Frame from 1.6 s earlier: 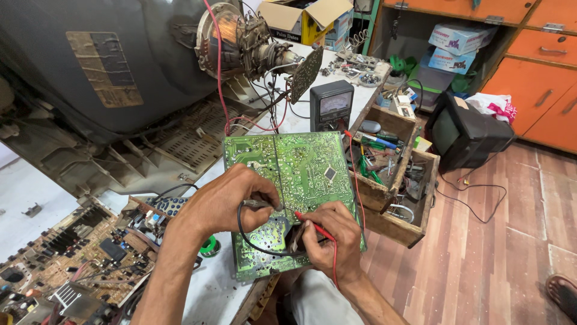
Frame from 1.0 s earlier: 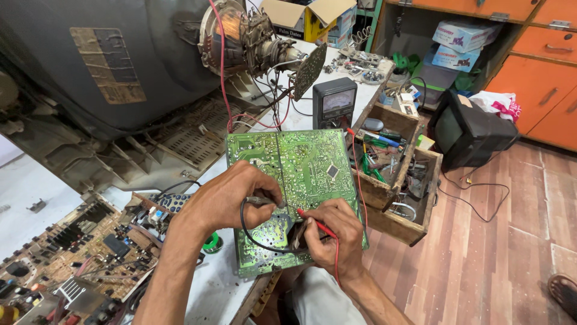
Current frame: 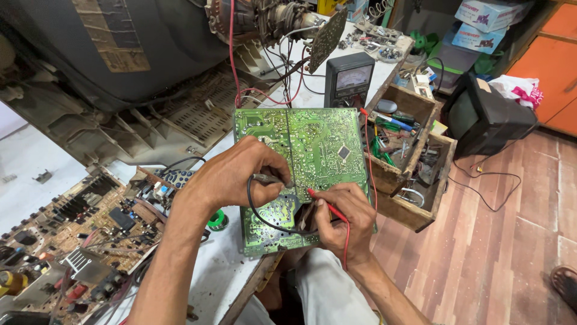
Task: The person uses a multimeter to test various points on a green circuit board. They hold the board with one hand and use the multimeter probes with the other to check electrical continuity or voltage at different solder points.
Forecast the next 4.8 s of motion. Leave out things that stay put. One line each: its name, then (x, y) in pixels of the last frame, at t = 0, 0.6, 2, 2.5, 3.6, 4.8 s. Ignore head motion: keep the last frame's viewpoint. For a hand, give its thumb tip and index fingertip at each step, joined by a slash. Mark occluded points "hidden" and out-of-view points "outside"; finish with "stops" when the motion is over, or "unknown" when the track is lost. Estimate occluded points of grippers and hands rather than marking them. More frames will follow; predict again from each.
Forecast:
red multimeter probe: (327, 205) (326, 203) (340, 193) (364, 182) (418, 135) (376, 86)
grey multimeter probe with black lead: (269, 180) (268, 179) (272, 179) (282, 170) (292, 171) (291, 172)
black analog multimeter: (349, 82) (349, 82) (349, 82) (349, 82) (349, 82) (345, 94)
left hand: (272, 189)/(283, 177) (271, 191)/(282, 180) (273, 189)/(284, 180) (292, 171)/(294, 169) (283, 190)/(290, 176) (281, 193)/(290, 174)
right hand: (323, 201)/(318, 192) (322, 200)/(318, 192) (335, 187)/(330, 179) (361, 177)/(358, 170) (416, 129)/(408, 120) (359, 80)/(369, 82)

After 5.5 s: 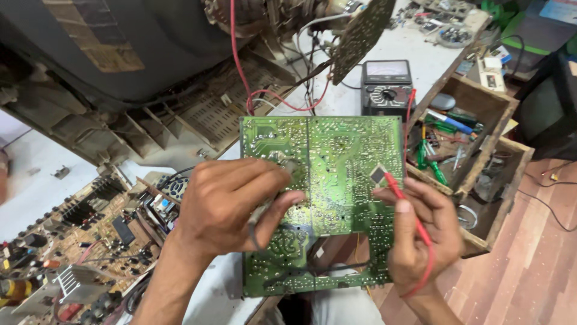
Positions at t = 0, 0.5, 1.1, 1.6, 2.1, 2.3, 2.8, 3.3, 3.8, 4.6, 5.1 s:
red multimeter probe: (406, 206) (383, 230) (392, 232) (405, 214) (402, 199) (406, 203) (386, 186) (392, 180) (388, 186) stops
grey multimeter probe with black lead: (274, 191) (273, 219) (271, 226) (283, 225) (286, 223) (286, 222) (289, 221) (298, 215) (313, 192) stops
left hand: (296, 192)/(284, 186) (284, 214)/(291, 205) (280, 225)/(282, 216) (291, 223)/(295, 217) (297, 218)/(302, 212) (298, 218)/(303, 210) (298, 221)/(305, 210) (306, 216)/(312, 204) (306, 212)/(319, 191) (319, 207)/(319, 194) (318, 209)/(317, 195)
right hand: (406, 198)/(409, 177) (377, 221)/(375, 212) (384, 222)/(384, 217) (398, 204)/(396, 197) (394, 191)/(394, 181) (400, 192)/(398, 184) (378, 194)/(376, 167) (381, 194)/(373, 168) (380, 197)/(372, 178) (387, 204)/(375, 184) (387, 204)/(374, 183)

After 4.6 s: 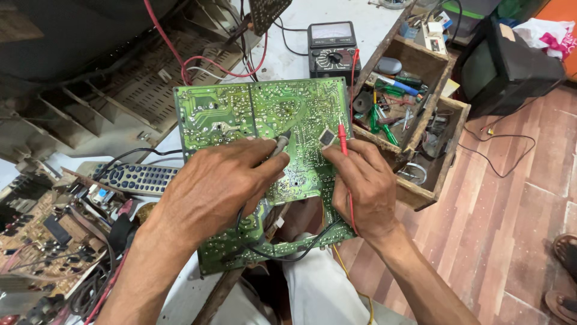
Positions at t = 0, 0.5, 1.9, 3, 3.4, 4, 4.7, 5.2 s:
red multimeter probe: (344, 150) (344, 148) (387, 144) (366, 162) (303, 172) (299, 171) (296, 170) (292, 172)
grey multimeter probe with black lead: (269, 161) (270, 160) (257, 182) (371, 205) (307, 207) (301, 208) (297, 208) (291, 208)
left hand: (274, 176)/(273, 163) (273, 178)/(271, 164) (254, 172)/(251, 165) (182, 127)/(189, 134) (110, 112)/(121, 123) (164, 126)/(166, 81) (163, 138)/(175, 87) (163, 139)/(174, 89)
right hand: (343, 168)/(330, 149) (343, 168)/(328, 148) (368, 152)/(365, 142) (340, 183)/(342, 169) (287, 189)/(280, 175) (283, 189)/(275, 173) (280, 191)/(272, 172) (279, 199)/(269, 177)

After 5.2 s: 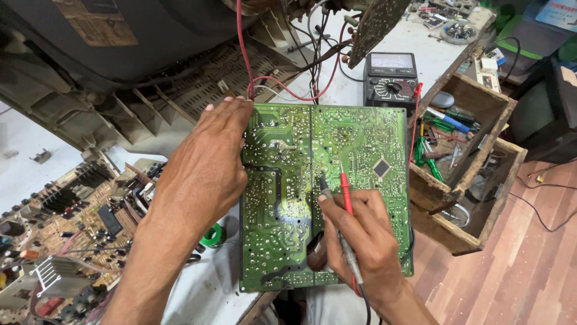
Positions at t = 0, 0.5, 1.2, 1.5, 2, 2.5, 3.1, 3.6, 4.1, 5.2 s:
red multimeter probe: (347, 196) (345, 200) (346, 198) (347, 196) (346, 194) (377, 199) (373, 204) (386, 199) (381, 198) (381, 197)
grey multimeter probe with black lead: (343, 233) (341, 236) (344, 235) (345, 234) (345, 234) (375, 236) (373, 239) (393, 220) stops
right hand: (328, 222)/(325, 199) (329, 225)/(324, 203) (330, 223)/(324, 201) (330, 220)/(324, 200) (332, 220)/(325, 201) (352, 211)/(351, 200) (351, 216)/(349, 208) (362, 204)/(358, 199) stops

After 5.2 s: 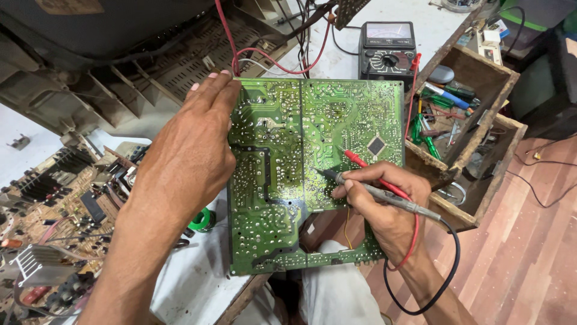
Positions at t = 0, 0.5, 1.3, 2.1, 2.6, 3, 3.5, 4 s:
red multimeter probe: (374, 175) (373, 175) (376, 174) (377, 177) (376, 176) (390, 179) (384, 184) (386, 184)
grey multimeter probe with black lead: (383, 196) (382, 195) (382, 195) (384, 196) (383, 195) (396, 202) (398, 208) (398, 206)
right hand: (350, 182)/(346, 177) (349, 183)/(344, 178) (352, 182)/(347, 177) (351, 183)/(346, 178) (352, 182)/(348, 177) (359, 194)/(361, 186) (362, 200)/(363, 196) (361, 198)/(364, 198)

